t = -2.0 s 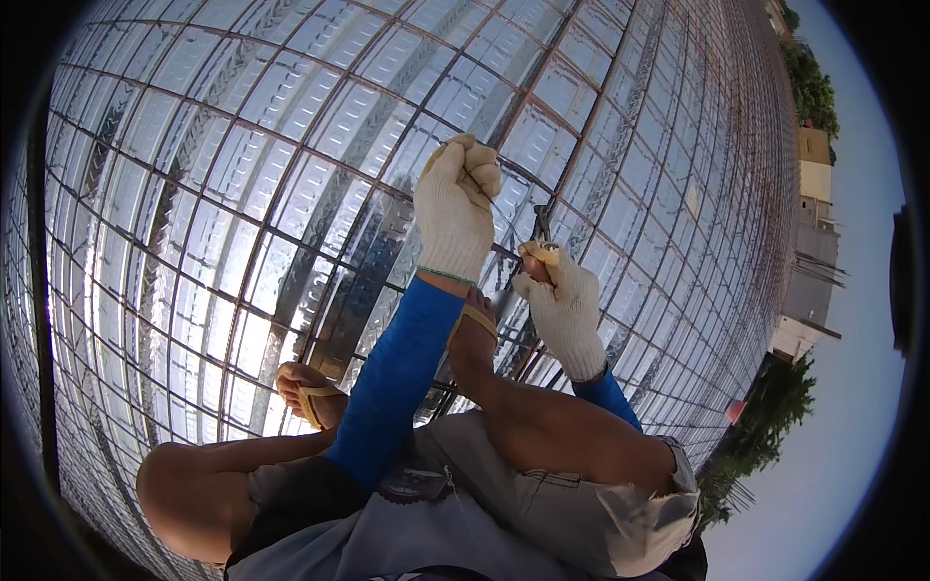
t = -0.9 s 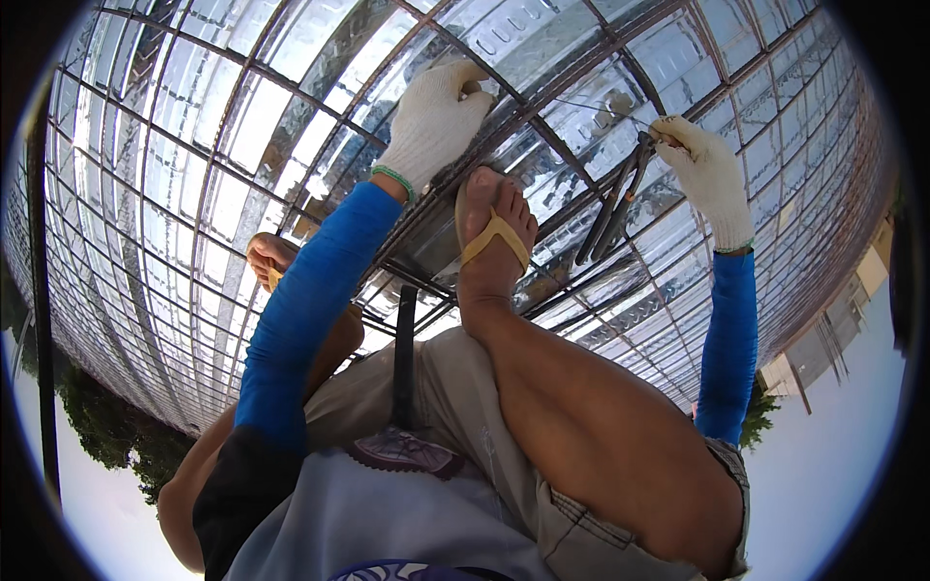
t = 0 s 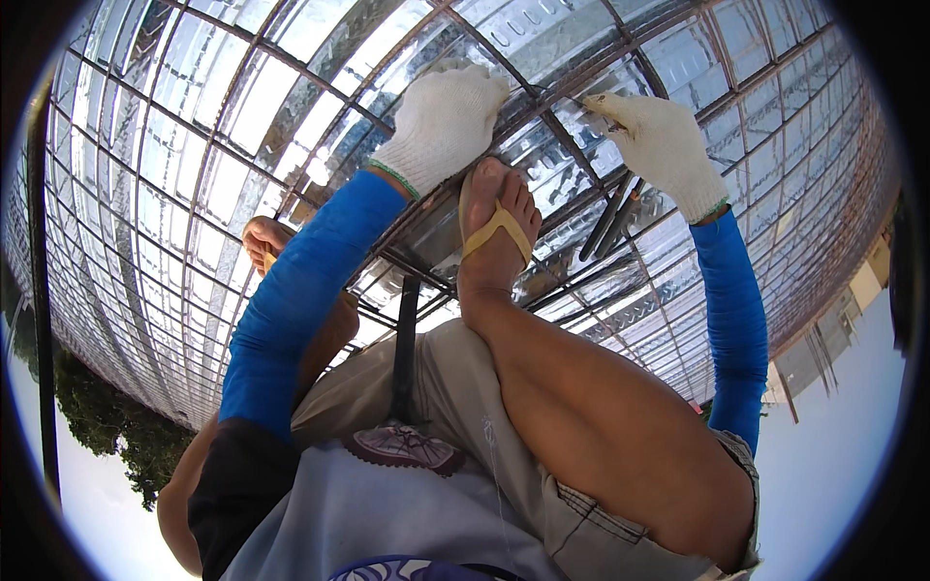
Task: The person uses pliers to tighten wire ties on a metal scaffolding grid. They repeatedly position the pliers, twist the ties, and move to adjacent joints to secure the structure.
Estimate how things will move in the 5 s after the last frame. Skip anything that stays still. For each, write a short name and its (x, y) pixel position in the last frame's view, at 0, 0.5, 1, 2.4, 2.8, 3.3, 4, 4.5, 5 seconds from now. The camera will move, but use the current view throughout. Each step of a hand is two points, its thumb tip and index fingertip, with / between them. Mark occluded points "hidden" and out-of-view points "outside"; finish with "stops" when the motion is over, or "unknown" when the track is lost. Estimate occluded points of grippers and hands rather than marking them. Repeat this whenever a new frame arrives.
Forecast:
thin tie wire: (552, 94) (555, 94) (559, 103) (543, 107) (543, 119) (544, 119) (551, 117) (551, 118) (534, 127)
left hand: (488, 102)/(486, 94) (496, 110)/(500, 99) (509, 105)/(510, 99) (497, 117)/(492, 109) (528, 120)/(523, 112) (531, 123)/(528, 113) (539, 108)/(542, 97) (533, 105)/(534, 98) (529, 117)/(536, 101)
right hand: (612, 124)/(593, 96) (602, 121)/(595, 97) (592, 150)/(592, 124) (577, 125)/(583, 112) (540, 130)/(550, 129) (544, 132)/(541, 130) (567, 131)/(551, 131) (558, 142)/(551, 139) (512, 148)/(525, 136)

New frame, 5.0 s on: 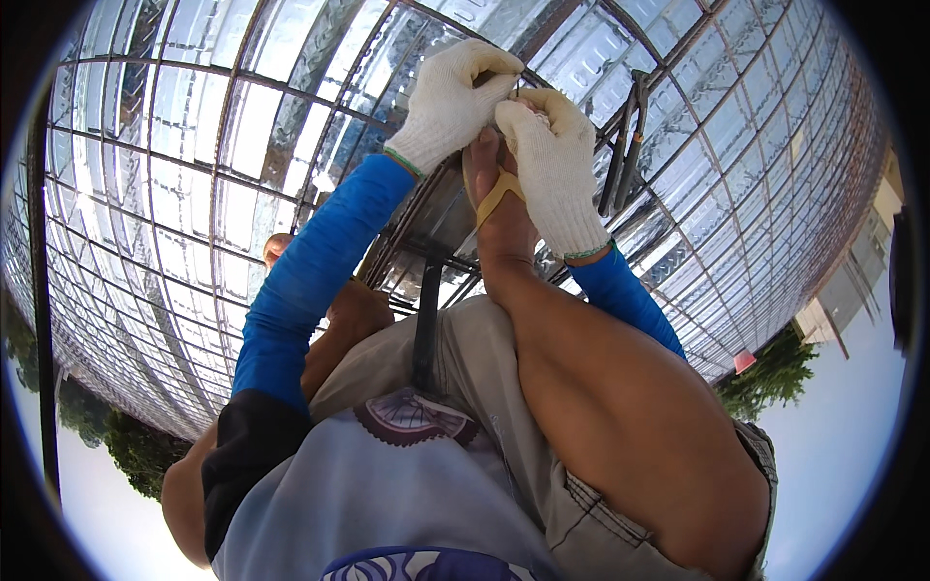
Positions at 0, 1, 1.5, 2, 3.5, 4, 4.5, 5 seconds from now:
thin tie wire: (517, 90) (519, 102) (481, 128) (466, 121) (558, 60) (552, 73) (526, 67) (520, 71)
left hand: (511, 82)/(514, 66) (523, 90)/(521, 75) (506, 83)/(504, 68) (505, 79)/(506, 67) (486, 35)/(481, 14) (483, 56)/(473, 48) (494, 73)/(501, 61) (502, 78)/(502, 71)
right hand: (499, 114)/(511, 101) (532, 84)/(516, 54) (530, 82)/(516, 58) (533, 79)/(533, 62) (528, 61)/(531, 84) (558, 105)/(560, 85) (554, 83)/(549, 72) (518, 98)/(541, 91)

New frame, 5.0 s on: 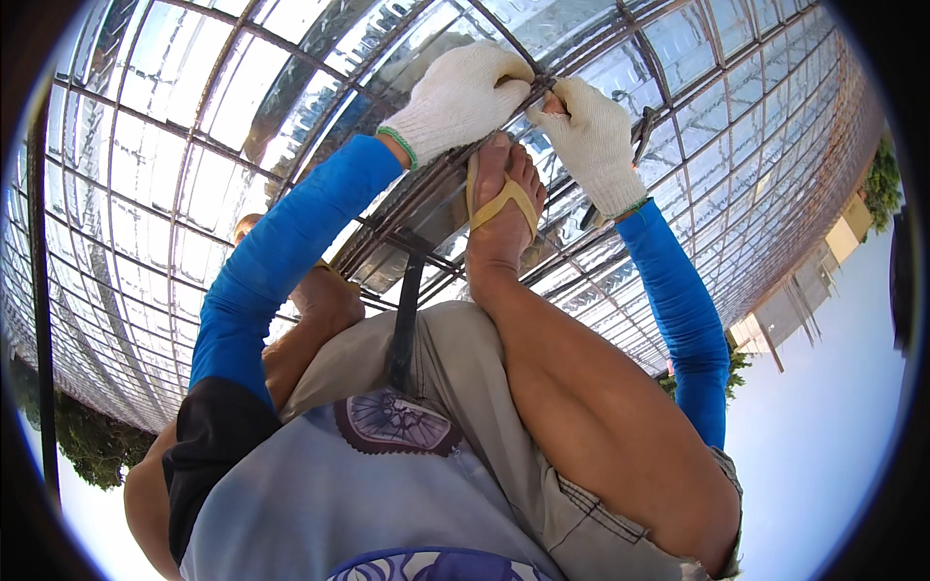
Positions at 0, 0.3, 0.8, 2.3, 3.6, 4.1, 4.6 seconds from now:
steel pliers with dark handles: (641, 142) (641, 142) (641, 142) (578, 143) (583, 130) (594, 131) (616, 160)
thin tie wire: (541, 83) (541, 107) (567, 134) (576, 205) (600, 207) hidden hidden
left hand: (524, 87)/(520, 78) (533, 137)/(528, 123) (571, 131)/(576, 131) (515, 133)/(574, 145) (599, 147)/(620, 159) (606, 133)/(629, 153) (573, 107)/(587, 124)
right hand: (533, 109)/(556, 106) (545, 98)/(547, 101) (624, 159)/(635, 156) (607, 196)/(604, 160) (616, 191)/(609, 142) (633, 183)/(637, 145) (624, 179)/(618, 180)

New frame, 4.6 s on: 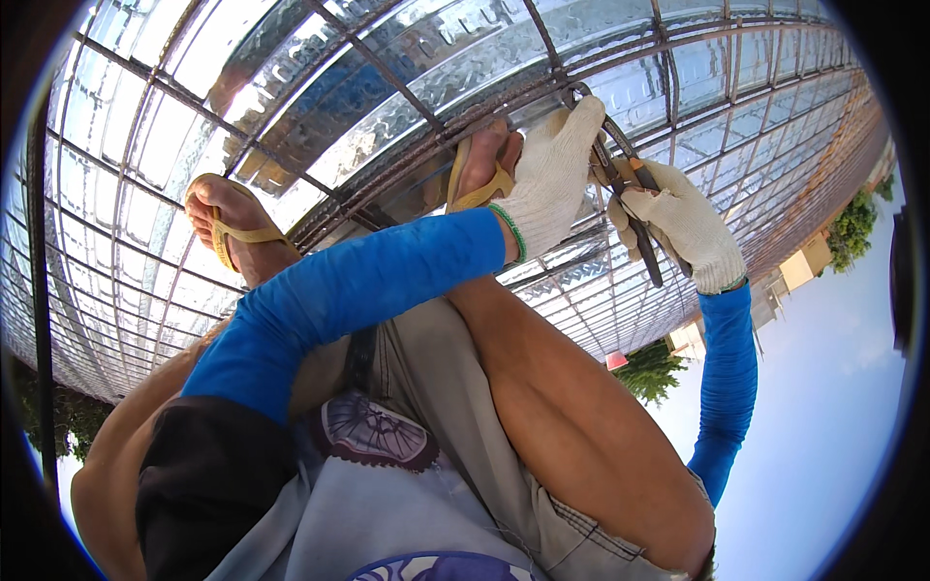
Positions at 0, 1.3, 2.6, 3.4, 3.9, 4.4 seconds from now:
steel pliers with dark handles: (622, 174) (641, 122) (650, 128) (644, 166) (608, 123) (583, 117)
left hand: (585, 109)/(589, 126) (625, 97)/(622, 111) (630, 65)/(643, 90) (638, 95)/(644, 112) (613, 53)/(610, 90) (592, 63)/(578, 71)
right hand: (620, 192)/(611, 191) (674, 161)/(670, 127) (700, 165)/(704, 141) (665, 242)/(661, 245) (615, 187)/(640, 162) (552, 111)/(557, 103)

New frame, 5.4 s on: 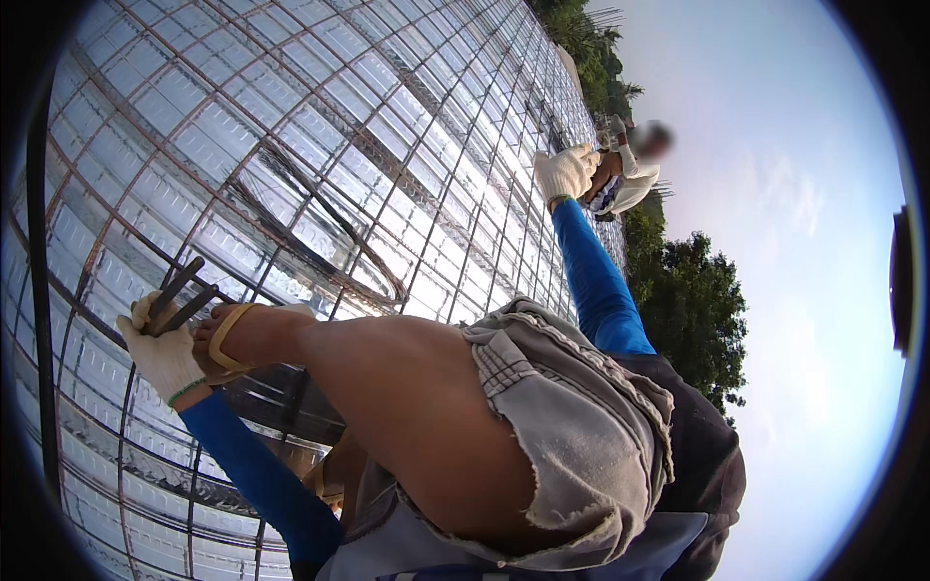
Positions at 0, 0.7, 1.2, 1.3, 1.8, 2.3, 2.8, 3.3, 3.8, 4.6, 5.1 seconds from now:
steel pliers with dark handles: (167, 302) (172, 293) (143, 330) (144, 331) (151, 331) (158, 332) (153, 307) (173, 302) (153, 333) (140, 332) (158, 334)
left hand: (116, 319)/(135, 322) (122, 308)/(140, 309) (116, 317)/(141, 306) (119, 328)/(139, 312) (125, 330)/(141, 314) (127, 331)/(139, 303) (119, 328)/(132, 313) (121, 321)/(141, 297) (139, 318)/(137, 318) (160, 312)/(138, 323) (120, 352)/(127, 316)
right hand: (506, 154)/(544, 140) (260, 395)/(246, 382) (211, 339)/(167, 303) (206, 340)/(168, 301) (181, 361)/(178, 329) (201, 343)/(213, 339) (189, 271)/(160, 258) (190, 321)/(216, 299) (221, 336)/(185, 295) (185, 311)/(178, 295) (203, 350)/(211, 337)

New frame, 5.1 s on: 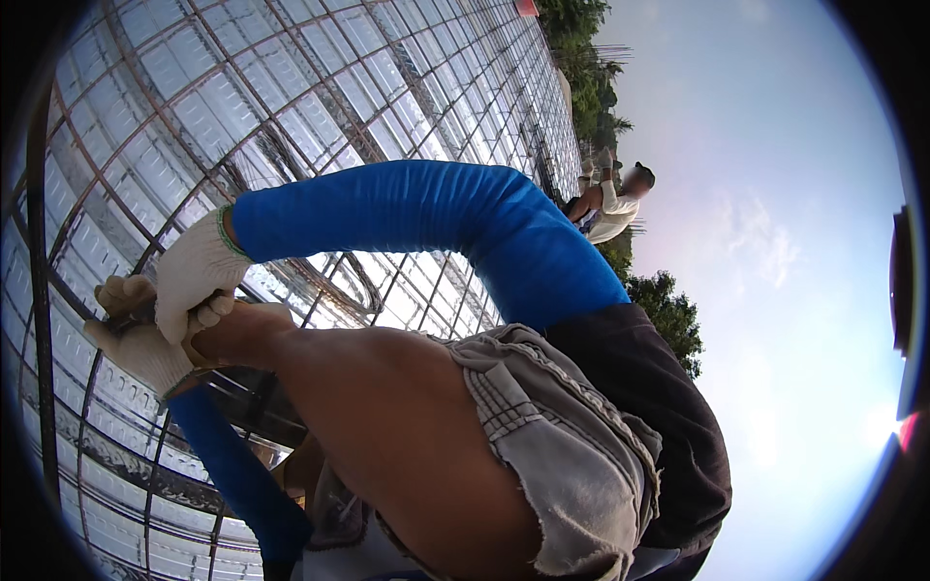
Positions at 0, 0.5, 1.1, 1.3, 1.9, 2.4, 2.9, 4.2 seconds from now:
steel pliers with dark handles: (139, 311) (146, 316) (154, 322) (166, 311) (165, 310) (160, 327) (137, 312) (83, 97)
left hand: (97, 320)/(109, 284) (110, 290)/(120, 279) (106, 292)/(125, 265) (119, 291)/(134, 279) (124, 283)/(138, 283) (117, 296)/(129, 281) (100, 297)/(119, 283) unknown
right hand: (187, 337)/(196, 324) (176, 311)/(147, 285) (191, 320)/(209, 311) (220, 311)/(178, 259) (206, 314)/(220, 296) (204, 316)/(219, 326) (193, 292)/(196, 295) (150, 82)/(154, 85)

